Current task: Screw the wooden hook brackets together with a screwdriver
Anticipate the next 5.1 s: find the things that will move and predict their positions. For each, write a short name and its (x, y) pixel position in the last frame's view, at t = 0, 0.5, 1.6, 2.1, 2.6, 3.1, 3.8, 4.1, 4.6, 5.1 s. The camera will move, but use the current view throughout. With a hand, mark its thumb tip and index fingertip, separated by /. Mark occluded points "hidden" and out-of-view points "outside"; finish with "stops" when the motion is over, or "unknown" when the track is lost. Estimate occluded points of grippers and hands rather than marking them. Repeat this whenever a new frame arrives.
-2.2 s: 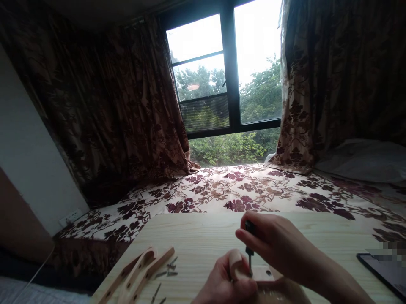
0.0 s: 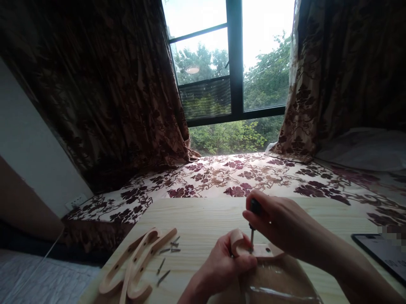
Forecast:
black-handled screwdriver: (254, 220) (249, 223) (274, 258) (246, 223) (251, 220) (253, 221) (251, 223) (251, 224) (254, 226) (254, 227)
tape-wrapped cardboard block: (278, 281) (277, 283) outside hidden hidden (281, 263) (280, 265) (281, 265) (279, 267) (279, 267)
right hand: (247, 213)/(254, 218) (245, 220)/(252, 224) (260, 255)/(270, 273) (233, 211)/(244, 222) (238, 201)/(249, 212) (244, 209)/(250, 215) (243, 210)/(254, 219) (244, 215)/(251, 221) (247, 221)/(251, 225) (246, 213)/(258, 224)

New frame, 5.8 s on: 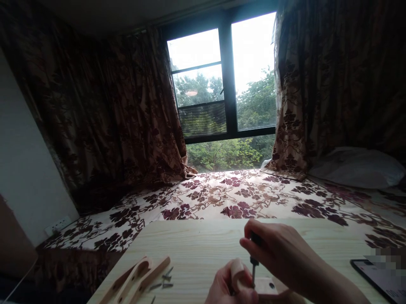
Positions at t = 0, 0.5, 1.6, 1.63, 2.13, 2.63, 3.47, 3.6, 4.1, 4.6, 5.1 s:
black-handled screwdriver: (254, 254) (252, 256) (250, 252) (250, 251) (256, 250) (256, 252) (269, 298) (267, 298) (264, 303) (266, 298) (269, 302)
tape-wrapped cardboard block: (280, 299) hidden outside outside outside outside outside outside outside outside outside
left hand: (256, 295)/(246, 286) (253, 295)/(242, 286) (256, 298)/(243, 289) (256, 299)/(243, 289) (260, 302)/(246, 290) (263, 303)/(249, 288) outside/(266, 291) outside/(265, 289) outside/(267, 292) outside/(265, 294) outside/(261, 288)
right hand: (245, 238)/(254, 247) (246, 250)/(251, 258) (245, 243)/(255, 252) (244, 244)/(255, 253) (253, 250)/(256, 252) (253, 252)/(257, 254) outside outside outside outside outside/(264, 302)

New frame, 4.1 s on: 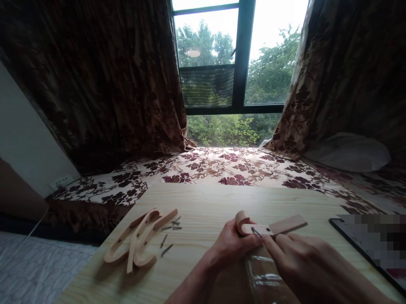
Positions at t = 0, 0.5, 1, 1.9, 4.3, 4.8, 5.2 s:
black-handled screwdriver: (263, 239) (264, 236) (266, 239) (262, 237) (260, 209) stops
tape-wrapped cardboard block: (270, 274) (272, 270) (270, 266) (265, 262) hidden hidden hidden
right hand: (291, 259)/(265, 249) (291, 247)/(275, 252) (287, 256)/(262, 238) (293, 260)/(257, 233) (258, 207)/(256, 203) (256, 204)/(263, 210) (257, 201)/(266, 211)

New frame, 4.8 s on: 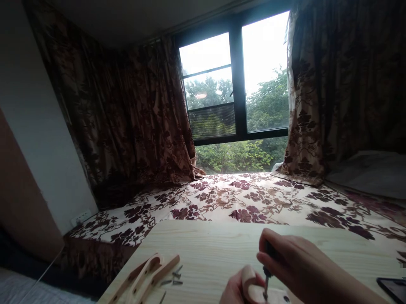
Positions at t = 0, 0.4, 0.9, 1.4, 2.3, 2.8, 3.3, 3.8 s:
black-handled screwdriver: (268, 265) (268, 265) (266, 264) (267, 264) (269, 264) (268, 258) stops
right hand: (263, 254)/(271, 262) (262, 250)/(274, 265) (259, 253)/(270, 265) (260, 249)/(272, 263) (265, 260)/(271, 262) (261, 248)/(269, 255) (259, 253)/(269, 260) (257, 251)/(267, 254)

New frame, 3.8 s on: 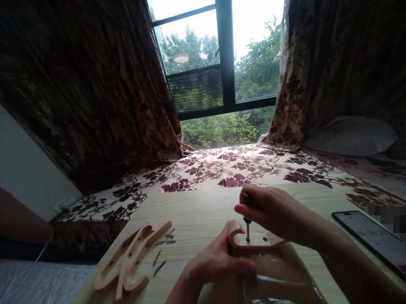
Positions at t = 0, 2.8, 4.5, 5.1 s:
black-handled screwdriver: (247, 213) hidden (234, 210) (239, 210)
curved wooden hook bracket: (255, 241) (251, 223) (240, 233) (245, 235)
tape-wrapped cardboard block: (277, 274) (247, 250) (247, 242) (258, 246)
left hand: (256, 276)/(242, 240) (222, 240)/(213, 204) (239, 250)/(236, 229) (249, 255)/(237, 227)

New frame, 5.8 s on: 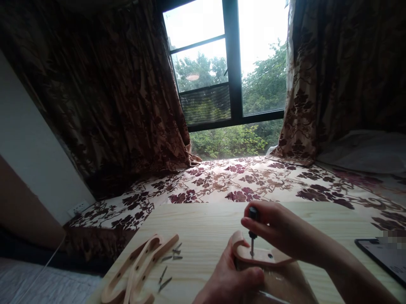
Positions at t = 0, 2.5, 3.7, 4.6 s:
tape-wrapped cardboard block: (279, 285) hidden hidden (275, 271)
right hand: (244, 220)/(253, 230) (246, 209)/(257, 222) (244, 218)/(252, 228) (241, 216)/(252, 228)

